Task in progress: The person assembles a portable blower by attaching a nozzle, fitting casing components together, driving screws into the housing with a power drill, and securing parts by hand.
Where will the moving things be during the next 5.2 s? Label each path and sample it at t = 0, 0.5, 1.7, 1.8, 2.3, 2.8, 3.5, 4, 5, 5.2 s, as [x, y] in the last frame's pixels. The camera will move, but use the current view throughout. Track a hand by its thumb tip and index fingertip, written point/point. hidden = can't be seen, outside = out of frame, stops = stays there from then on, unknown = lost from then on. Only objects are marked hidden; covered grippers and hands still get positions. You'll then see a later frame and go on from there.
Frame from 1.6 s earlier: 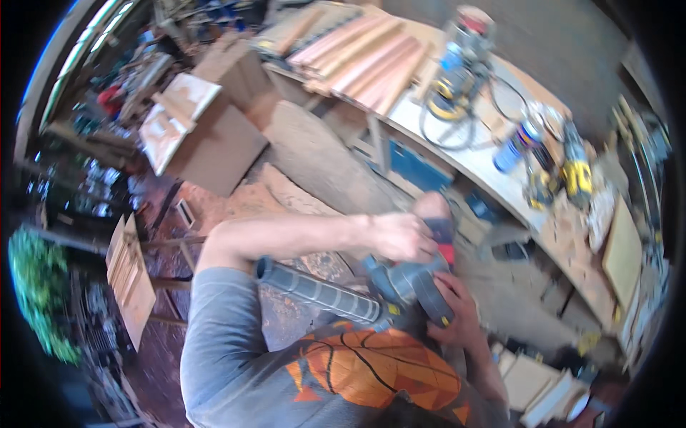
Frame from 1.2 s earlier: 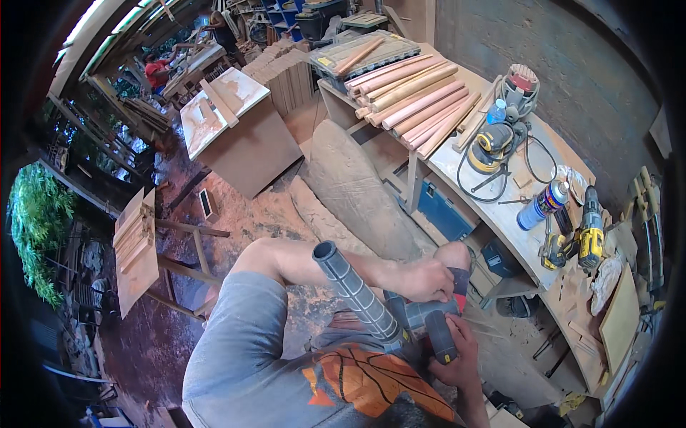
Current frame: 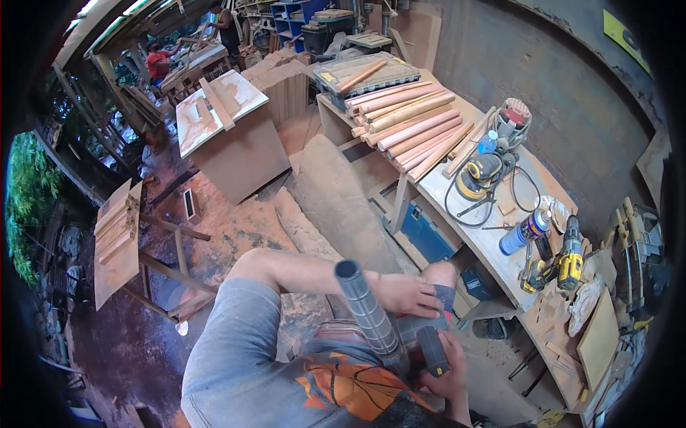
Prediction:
grey portable blower with ribbed nozzle: [405, 342] [400, 339] [401, 332] [401, 332] [396, 332] [391, 340] [393, 344] [394, 343] [407, 342] [402, 346]
left hand: [413, 316]/[436, 315] [422, 320]/[435, 315] [430, 311]/[435, 307] [432, 311]/[435, 308] [434, 304]/[426, 302] [426, 315]/[424, 309] [436, 314]/[429, 308] [434, 313]/[431, 305] [436, 317]/[442, 310] [432, 317]/[436, 309]
right hand: [423, 372]/[438, 335] [420, 367]/[435, 333] [419, 364]/[433, 328] [419, 364]/[434, 328] [418, 361]/[433, 325] [408, 368]/[426, 332] [410, 365]/[429, 336] [415, 368]/[432, 332] [418, 369]/[439, 335] [414, 373]/[433, 337]

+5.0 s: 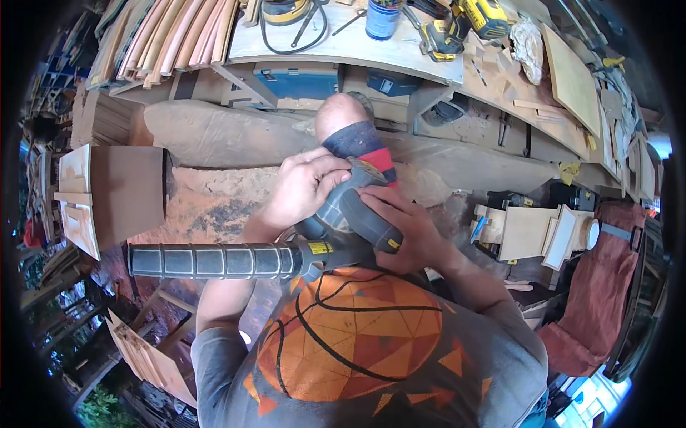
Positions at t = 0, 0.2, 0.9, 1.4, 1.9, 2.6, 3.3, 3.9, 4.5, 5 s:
grey portable blower with ribbed nozzle: [338, 230] [338, 236] [337, 236] [335, 236] [334, 233] [336, 234] [356, 242] [345, 241] [342, 250] [324, 234]
left hand: [346, 176]/[346, 162] [344, 178]/[341, 165] [326, 180]/[332, 174] [335, 182]/[339, 174] [327, 181]/[341, 172] [329, 180]/[335, 171] [349, 173]/[348, 163] [276, 247]/[296, 254] [325, 311]/[339, 309] [257, 292]/[280, 300]
right hand: [379, 244]/[364, 196] [379, 249]/[362, 201] [382, 250]/[364, 202] [380, 250]/[361, 202] [380, 249]/[362, 199] [381, 250]/[360, 199] [408, 263]/[396, 211] [414, 263]/[395, 215] outside/[262, 427] [329, 370]/[323, 361]

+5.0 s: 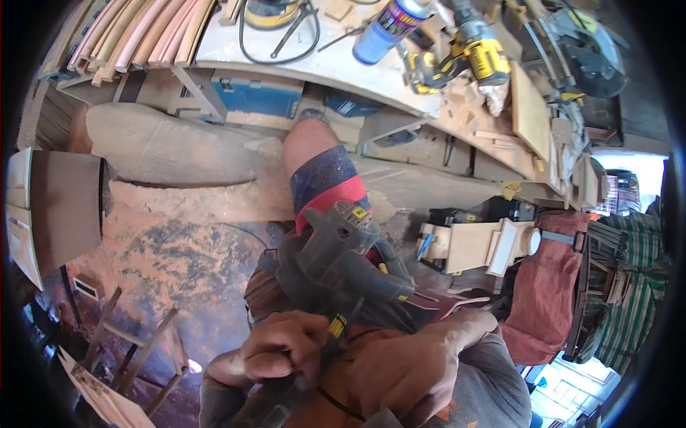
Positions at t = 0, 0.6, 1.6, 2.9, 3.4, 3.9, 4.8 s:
grey portable blower with ribbed nozzle: [332, 287] [315, 269] [327, 306] [317, 319] [307, 274] [320, 279] [327, 286]
small dark screw-like part: hidden hidden hidden [275, 273] [295, 220] [319, 208] [331, 220]
left hand: [282, 370]/[301, 367] [221, 316]/[243, 341] [278, 338]/[294, 326] [259, 280]/[256, 266] [287, 233]/[287, 219] [306, 212]/[308, 202] [320, 222]/[325, 213]
right hand: [401, 424]/[380, 416] [380, 324]/[350, 335] outside [296, 276]/[286, 270] [368, 279]/[359, 247] [378, 282]/[368, 254] [378, 285]/[374, 263]

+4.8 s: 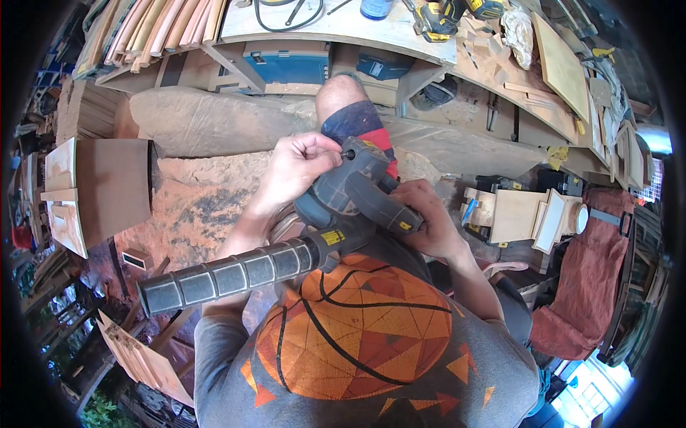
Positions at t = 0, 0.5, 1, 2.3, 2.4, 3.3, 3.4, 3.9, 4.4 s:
grey portable blower with ribbed nozzle: [343, 220] [345, 218] [346, 214] [346, 216] [346, 215] [347, 212] [348, 212] [361, 209] [361, 200]
left hand: [335, 156]/[341, 148] [345, 158]/[345, 151] [343, 154]/[343, 147] [349, 153]/[348, 146] [346, 153]/[346, 145] [348, 149]/[352, 138] [349, 149]/[352, 139] [367, 147]/[367, 139] [373, 143]/[374, 137]
right hand: [397, 227]/[391, 200] [399, 229]/[392, 199] [402, 227]/[392, 196] [399, 226]/[392, 198] [399, 226]/[392, 198] [401, 223]/[394, 194] [402, 222]/[394, 194] [411, 223]/[406, 195] [406, 219]/[409, 175]

